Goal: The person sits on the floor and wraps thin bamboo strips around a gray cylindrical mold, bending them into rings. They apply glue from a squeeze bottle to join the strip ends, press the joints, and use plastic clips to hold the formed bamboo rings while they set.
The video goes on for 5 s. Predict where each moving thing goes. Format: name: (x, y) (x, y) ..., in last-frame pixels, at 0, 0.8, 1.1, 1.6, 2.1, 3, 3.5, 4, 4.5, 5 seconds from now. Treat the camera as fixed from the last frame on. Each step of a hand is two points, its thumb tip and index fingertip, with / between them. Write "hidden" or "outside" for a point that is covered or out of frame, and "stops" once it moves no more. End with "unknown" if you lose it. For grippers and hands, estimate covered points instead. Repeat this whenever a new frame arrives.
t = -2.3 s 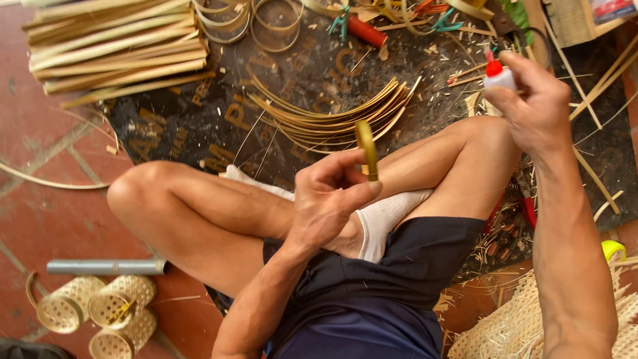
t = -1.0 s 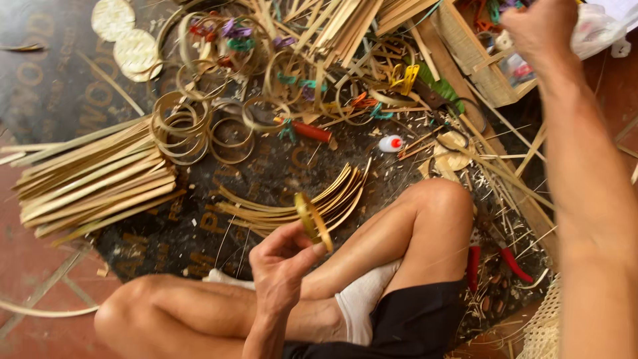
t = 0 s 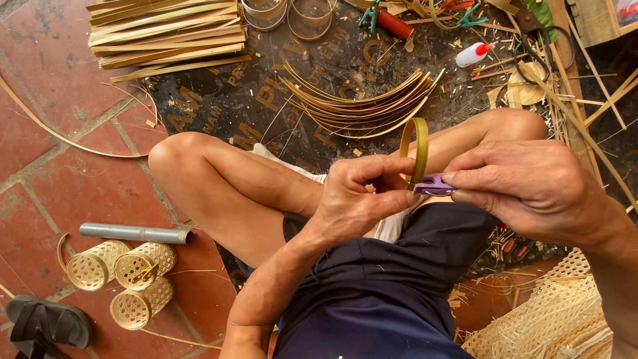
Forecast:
bamboo strip ring: (414, 153) (422, 144) (422, 146) (439, 165) (427, 188) (400, 172) (401, 181) (382, 160) (343, 118) (339, 125)
purple plastic clip: (434, 185) (448, 166) (449, 165) (464, 132) (420, 135) (393, 120) (396, 123) (365, 114) (320, 92) (327, 104)
left hand: (414, 196)/(417, 167) (423, 181)/(424, 152) (425, 179)/(423, 152) (426, 175)/(424, 130) (425, 168)/(433, 136) (397, 150)/(401, 120) (394, 162)/(403, 131) (370, 134)/(366, 115) (324, 104)/(303, 74) (317, 106)/(301, 81)
right hand: (456, 198)/(455, 180) (469, 185)/(467, 175) (499, 192)/(514, 179) (467, 172)/(479, 163) (456, 167)/(463, 156) (419, 149)/(425, 135) (449, 173)/(424, 190) (419, 162)/(403, 152) (368, 108)/(364, 104) (370, 102)/(363, 103)

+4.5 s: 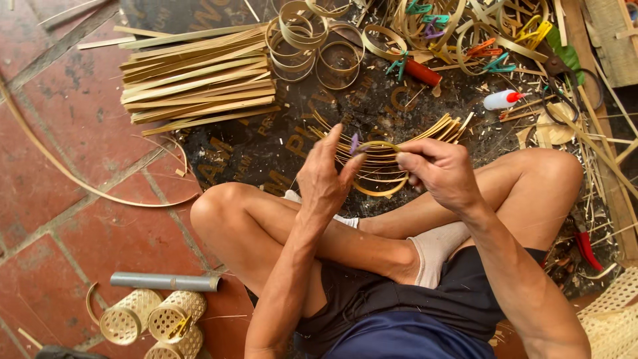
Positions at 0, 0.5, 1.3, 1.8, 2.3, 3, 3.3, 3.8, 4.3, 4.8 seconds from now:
bamboo strip ring: hidden hidden (365, 143) (365, 124) (392, 144) (499, 239) (505, 241) (439, 280) (430, 288) (432, 290)
left hand: (360, 156)/(340, 129) (352, 157)/(334, 132) (303, 138)/(315, 137) (308, 136)/(310, 131) (347, 142)/(349, 122) (416, 207)/(408, 179) (373, 196)/(382, 181) (408, 270)/(411, 267) (416, 295)/(417, 290) (420, 298)/(420, 293)
right hand: (403, 158)/(397, 152) (406, 153)/(398, 152) (397, 118)/(398, 115) (394, 134)/(391, 125) (434, 172)/(435, 167) (574, 226)/(559, 221) (620, 233)/(595, 241) (470, 284)/(472, 289) (446, 296)/(450, 295) (446, 300)/(453, 299)

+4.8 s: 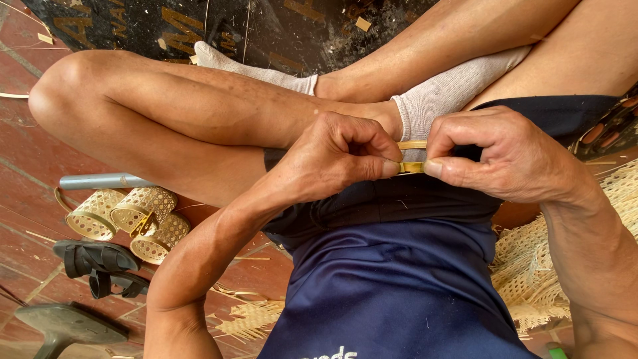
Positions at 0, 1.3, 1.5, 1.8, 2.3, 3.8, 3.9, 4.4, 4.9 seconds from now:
bamboo strip ring: (412, 159) (414, 152) (414, 153) (425, 147) (474, 116) (389, 12) outside outside outside
left hand: (394, 171)/(396, 164) (408, 167)/(408, 163) (406, 165)/(405, 163) (410, 164)/(405, 160) (451, 179)/(459, 152) (407, 83)/(401, 37) (395, 66)/(382, 7) (365, 32)/outside (408, 42)/outside
right hand: (430, 171)/(441, 168) (429, 166)/(436, 163) (423, 160)/(432, 155) (452, 154)/(445, 157) (496, 168)/(484, 156) outside outside outside outside

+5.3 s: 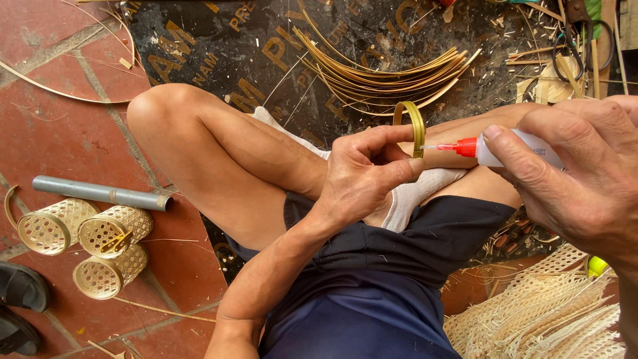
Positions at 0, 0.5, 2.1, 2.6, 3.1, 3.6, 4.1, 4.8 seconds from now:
white glue bottle with red cap: (506, 150) (512, 145) (503, 46) stops
bamboo strip ring: (410, 130) (412, 129) (395, 98) (384, 66) (393, 61) (424, 110) (431, 145) (432, 197)
orange plastic clip: hidden hidden hidden hidden outside (536, 141) (465, 178) (459, 173)
left hand: (419, 164)/(421, 133) (420, 162)/(422, 128) (393, 120)/(395, 90) (383, 85)/(379, 64) (391, 83)/(392, 61) (421, 139)/(426, 112) (428, 186)/(434, 160) (423, 187)/(443, 142)
right hand: (506, 167)/(492, 131) (503, 158)/(492, 124) (477, 67)/(502, 47) outside outside (537, 158)/(555, 134) (483, 197)/(482, 167) (486, 163)/(462, 163)

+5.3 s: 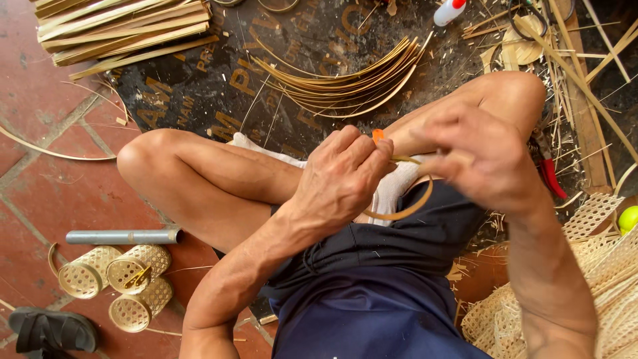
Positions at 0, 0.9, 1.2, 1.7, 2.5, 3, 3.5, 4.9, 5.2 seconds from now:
bamboo strip ring: (397, 187) (421, 209) (421, 200) (394, 180) (381, 185) (383, 167) (432, 125) (400, 113) (389, 128)
orange plastic clip: (379, 136) (422, 129) (420, 125) (385, 110) (375, 119) (357, 106) (400, 87) (360, 119) (347, 124)
left hand: (391, 169)/(388, 143) (422, 156)/(439, 138) (408, 150)/(428, 132) (380, 142)/(407, 131) (370, 150)/(396, 145) (375, 132)/(373, 122) (399, 107)/(392, 75) (350, 139)/(347, 115) (340, 136)/(340, 112)
right hand: (419, 167)/(417, 137) (453, 173)/(464, 174) (453, 163)/(465, 172) (453, 164)/(418, 173) (436, 173)/(406, 188) (422, 176)/(401, 160) (476, 141)/(478, 108) (441, 145)/(404, 169) (471, 119)/(421, 113)

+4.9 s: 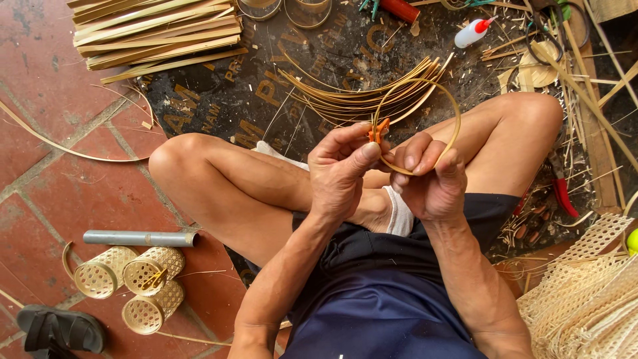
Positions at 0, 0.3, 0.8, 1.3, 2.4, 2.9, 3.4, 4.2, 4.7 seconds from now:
bamboo strip ring: (418, 127) (407, 141) (393, 160) (385, 130) (408, 179) outside hidden hidden hidden
orange plastic clip: (378, 131) (366, 134) (357, 148) (347, 133) (384, 165) outside outside outside outside
left hand: (369, 149)/(367, 126) (359, 146)/(360, 124) (373, 172)/(371, 146) (343, 144)/(341, 125) (365, 163)/(377, 145) (328, 119)/(332, 101) (331, 122)/(335, 109) (321, 134)/(321, 104) (333, 135)/(335, 108)
right hand: (455, 157)/(419, 179) (485, 135)/(437, 128) (411, 143)/(410, 120) (450, 133)/(425, 115) (399, 173)/(390, 153) outside outside (333, 150)/(332, 143) (336, 160)/(341, 161)

